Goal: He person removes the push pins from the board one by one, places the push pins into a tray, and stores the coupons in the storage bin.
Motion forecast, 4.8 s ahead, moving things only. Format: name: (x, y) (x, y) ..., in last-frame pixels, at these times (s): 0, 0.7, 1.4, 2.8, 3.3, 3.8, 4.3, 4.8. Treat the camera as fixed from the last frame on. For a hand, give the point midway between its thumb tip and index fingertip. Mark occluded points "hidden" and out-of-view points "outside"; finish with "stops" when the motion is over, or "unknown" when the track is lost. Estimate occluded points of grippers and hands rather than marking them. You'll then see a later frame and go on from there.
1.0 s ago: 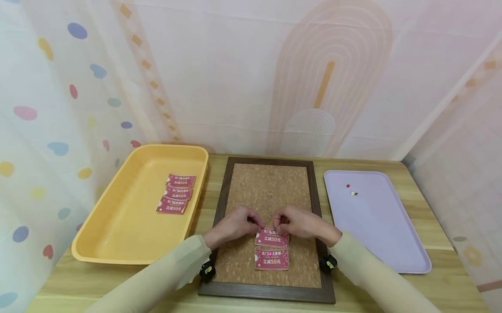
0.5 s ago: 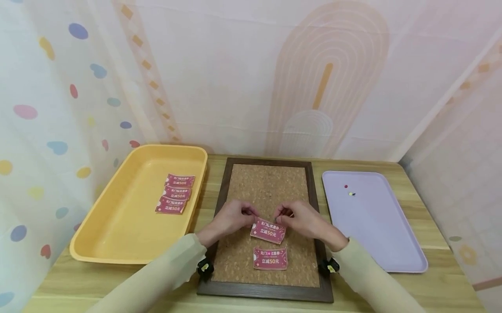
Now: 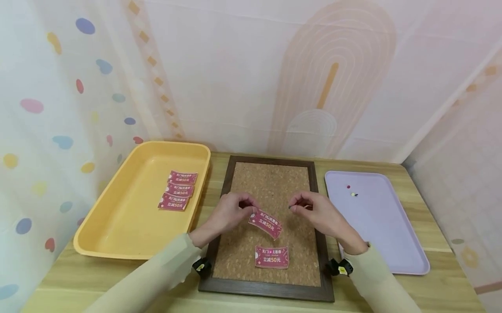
pink coupon: (265, 223) (240, 209) (193, 196) (169, 210) stops
left hand: (246, 208) (218, 197) (170, 187) (150, 203) (149, 204) (156, 185) (182, 184) (207, 199)
right hand: (278, 207) (314, 197) (340, 195) (349, 209) (346, 209) (346, 205) (337, 202) (323, 205)

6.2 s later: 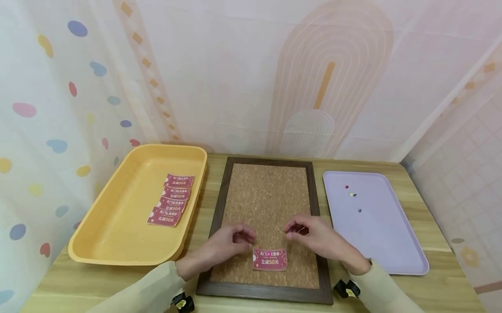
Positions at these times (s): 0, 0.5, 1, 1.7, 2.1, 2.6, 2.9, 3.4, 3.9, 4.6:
pink coupon: (270, 260) (270, 260) (270, 260) (269, 260) (269, 260) (269, 259) (268, 252) (256, 235) (230, 217) (194, 209)
pink push pin: (270, 254) (270, 254) hidden hidden hidden (276, 240) (290, 225) (307, 212) (327, 203) (345, 200)
left hand: (243, 242) (245, 245) (244, 250) (244, 249) (243, 249) (245, 247) (243, 240) (232, 223) (206, 209) (171, 201)
right hand: (273, 233) (259, 246) (258, 251) (258, 253) (259, 254) (267, 237) (279, 223) (296, 210) (315, 202) (333, 200)

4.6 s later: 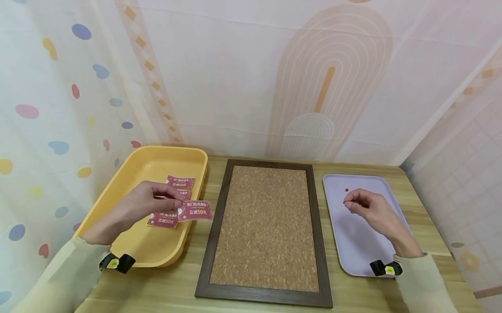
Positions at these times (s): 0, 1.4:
pink coupon: (195, 210) (160, 224)
pink push pin: (344, 203) (357, 211)
left hand: (172, 203) (142, 215)
right hand: (332, 203) (344, 210)

